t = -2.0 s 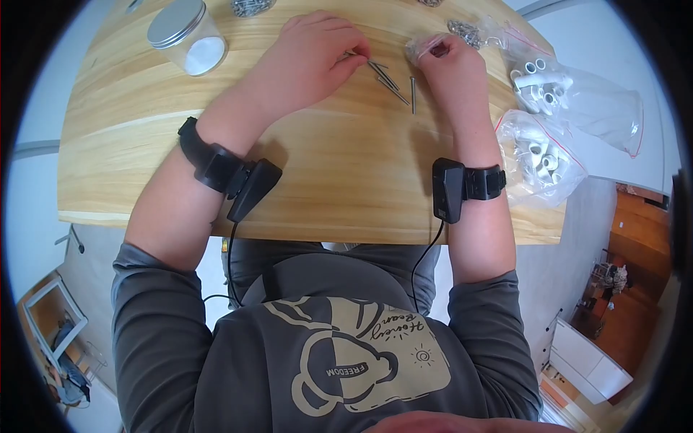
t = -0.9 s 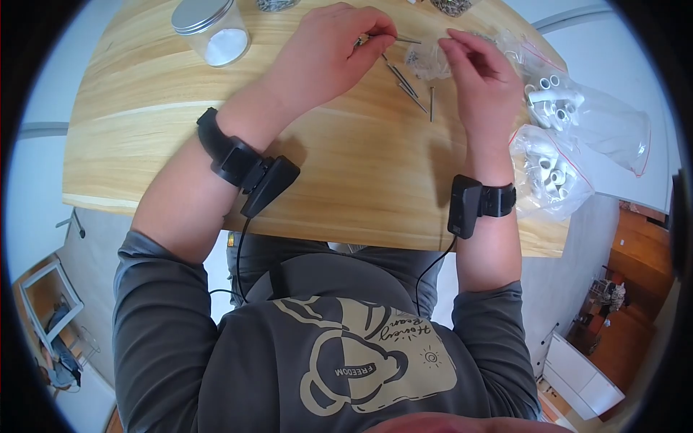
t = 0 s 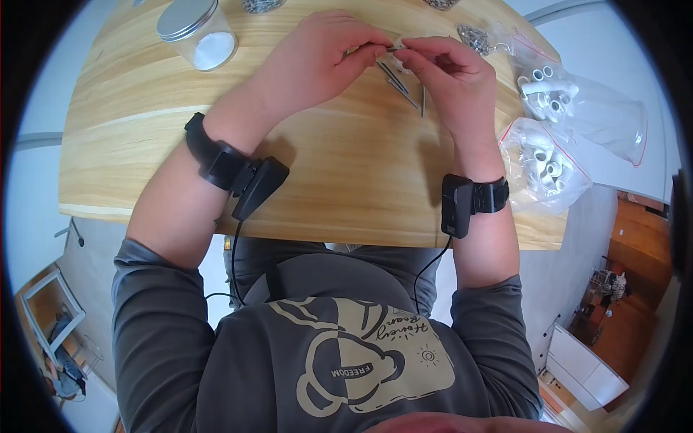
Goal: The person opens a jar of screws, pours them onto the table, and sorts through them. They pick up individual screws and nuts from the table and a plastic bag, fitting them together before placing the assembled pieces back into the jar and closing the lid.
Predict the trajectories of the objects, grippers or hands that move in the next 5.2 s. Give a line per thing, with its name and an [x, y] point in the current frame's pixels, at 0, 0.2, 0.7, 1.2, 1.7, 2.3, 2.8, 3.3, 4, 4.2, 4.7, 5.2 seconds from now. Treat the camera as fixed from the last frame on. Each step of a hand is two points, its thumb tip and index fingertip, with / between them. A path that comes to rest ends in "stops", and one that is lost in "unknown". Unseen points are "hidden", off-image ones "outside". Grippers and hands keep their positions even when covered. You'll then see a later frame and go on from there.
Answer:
small clear plastic bag of nuts: [403, 61] [403, 61] [403, 61] [403, 61] [403, 61] [403, 61] [403, 61] [403, 61] [403, 61] [403, 61] [418, 48] [408, 47]
long silver bolt: [387, 49] [388, 49] [394, 44] [391, 47] [393, 51] [394, 54] [390, 44] [390, 44] [393, 38] [391, 36] [383, 31] [360, 39]
left hand: [378, 52]/[385, 44] [380, 52]/[387, 47] [375, 47]/[386, 41] [376, 45]/[382, 42] [375, 54]/[386, 49] [380, 57]/[393, 51] [372, 47]/[382, 41] [374, 47]/[388, 39] [372, 44]/[385, 37] [369, 40]/[381, 35] [370, 46]/[377, 41] [353, 39]/[360, 30]
right hand: [399, 55]/[402, 47] [401, 56]/[402, 44] [407, 54]/[407, 39] [406, 56]/[407, 48] [407, 47]/[412, 63] [401, 51]/[406, 64] [405, 51]/[403, 39] [404, 52]/[403, 40] [441, 34]/[408, 37] [433, 38]/[408, 35] [445, 37]/[432, 44] [430, 55]/[420, 44]

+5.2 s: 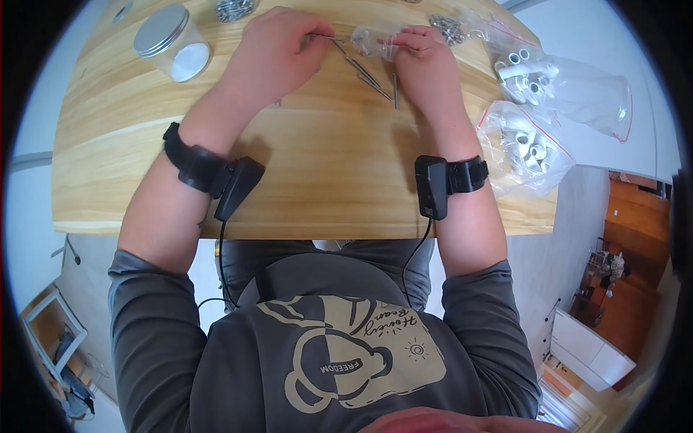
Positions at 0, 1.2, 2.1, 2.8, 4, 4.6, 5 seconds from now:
small clear plastic bag of nuts: [374, 41] [385, 48] [387, 47] [380, 49] [400, 43] [385, 46] [386, 46]
long silver bolt: [339, 47] [339, 47] [332, 54] [324, 64] [347, 60] [341, 59] [335, 61]
left hand: [321, 38]/[327, 29] [332, 59]/[337, 53] [328, 57]/[333, 46] [325, 58]/[329, 52] [324, 62]/[333, 53] [323, 58]/[331, 51] [326, 56]/[329, 50]
right hand: [401, 47]/[390, 37] [389, 50]/[393, 44] [392, 50]/[395, 46] [380, 52]/[386, 45] [401, 48]/[399, 50] [389, 52]/[389, 52] [386, 53]/[391, 50]

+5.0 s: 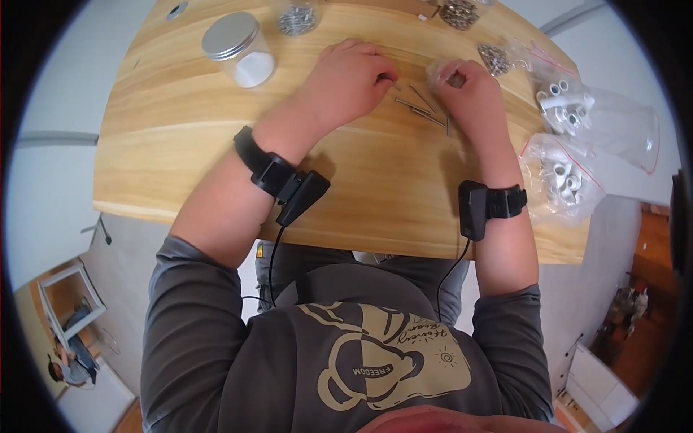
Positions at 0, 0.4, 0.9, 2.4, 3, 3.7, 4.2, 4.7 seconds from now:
small clear plastic bag of nuts: [441, 75] [433, 78] [441, 77] [427, 54] stops
long silver bolt: [396, 87] [396, 84] [406, 73] [423, 67] [423, 69] [419, 70] [420, 69] [418, 63]
left hand: [385, 80]/[388, 74] [385, 78]/[387, 74] [393, 70]/[395, 64] [408, 68]/[417, 58] [407, 71]/[414, 60] [407, 72]/[410, 64] [409, 73]/[414, 61] [403, 68]/[406, 57]
right hand: [440, 81]/[444, 78] [437, 81]/[440, 78] [443, 76]/[447, 75] [427, 78]/[427, 62] [426, 79]/[422, 61] [424, 79]/[421, 67] [423, 80]/[428, 81] [432, 78]/[431, 63]

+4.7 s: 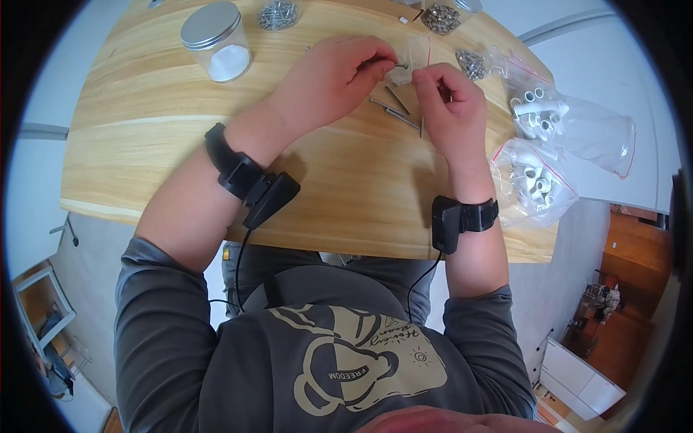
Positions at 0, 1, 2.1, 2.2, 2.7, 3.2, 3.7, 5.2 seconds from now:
small clear plastic bag of nuts: [409, 61] [409, 64] [434, 81] [431, 80] [424, 75] [422, 74] [420, 74] [433, 75]
long silver bolt: [387, 106] [387, 106] [381, 98] [390, 98] [400, 98] [399, 94] [397, 91] [403, 85]
left hand: [383, 68]/[387, 58] [381, 65]/[386, 54] [376, 100]/[380, 93] [376, 93]/[379, 86] [388, 86]/[389, 81] [382, 86]/[385, 79] [382, 87]/[382, 79] [381, 79]/[378, 73]
right hand: [411, 80]/[411, 65] [424, 68]/[423, 61] [422, 80]/[429, 84] [420, 77]/[429, 81] [420, 78]/[428, 73] [412, 76]/[424, 73] [421, 78]/[423, 68] [434, 74]/[439, 75]

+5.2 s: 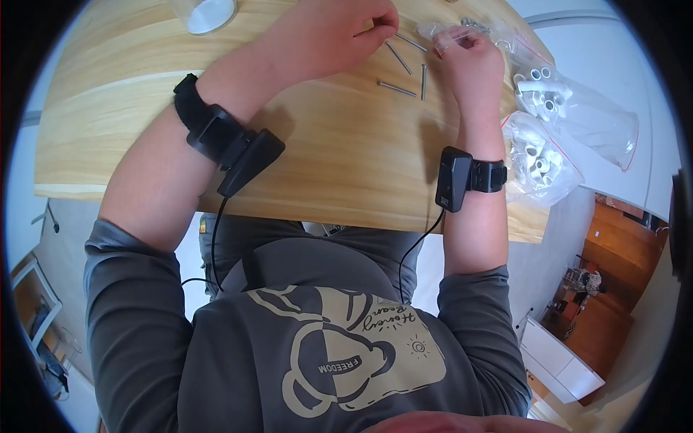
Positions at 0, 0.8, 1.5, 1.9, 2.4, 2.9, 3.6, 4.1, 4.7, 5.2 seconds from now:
small clear plastic bag of nuts: [442, 36] [409, 6] [409, 6] [409, 6] [409, 6] [409, 6] [409, 6] [409, 6] [409, 6] [409, 19]
long silver bolt: [409, 41] [399, 28] [411, 16] [410, 18] [404, 19] [406, 18] [415, 21] [409, 7] [406, 6] [388, 17]
left hand: [385, 31]/[383, 25] [380, 20]/[381, 14] [387, 8]/[386, 3] [386, 17]/[395, 12] [380, 16]/[389, 14] [380, 14]/[389, 12] [389, 13]/[397, 9] [381, 2]/[390, 1] [378, 3]/outside [371, 13]/[374, 10]
right hand: [440, 36]/[445, 39] [446, 18]/[447, 9] [423, 31]/[421, 13] [420, 31]/[420, 13] [417, 32]/[412, 17] [425, 29]/[422, 17] [431, 27]/[419, 28] [433, 33]/[431, 12] [443, 25]/[438, 4] [429, 32]/[423, 22]

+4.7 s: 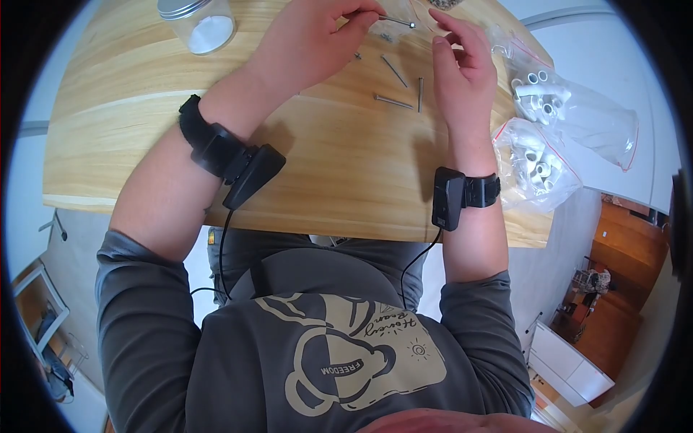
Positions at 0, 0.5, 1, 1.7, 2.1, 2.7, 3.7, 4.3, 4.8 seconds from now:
small clear plastic bag of nuts: [400, 23] [401, 33] [412, 32] [415, 44] [417, 49] [421, 48] [410, 47] [424, 53] [412, 53]
long silver bolt: [396, 21] [380, 33] [362, 49] hidden hidden hidden hidden hidden hidden
long silver bolt: [393, 102] [393, 102] [393, 102] [394, 100] [392, 93] [390, 95] [385, 86] stops
left hand: [369, 19]/[376, 15] [363, 29]/[366, 26] [351, 37]/[349, 36] [368, 92]/[372, 80] [368, 88]/[370, 81] [366, 85]/[368, 80] [361, 73]/[360, 70] [363, 69]/[364, 67] unknown
right hand: [435, 37]/[429, 16] [423, 43]/[417, 34] [423, 56]/[419, 50] [415, 55]/[419, 56] [419, 59]/[417, 52] [423, 51]/[427, 59] [412, 50]/[414, 47] [424, 56]/[414, 48] [405, 58]/[411, 48]

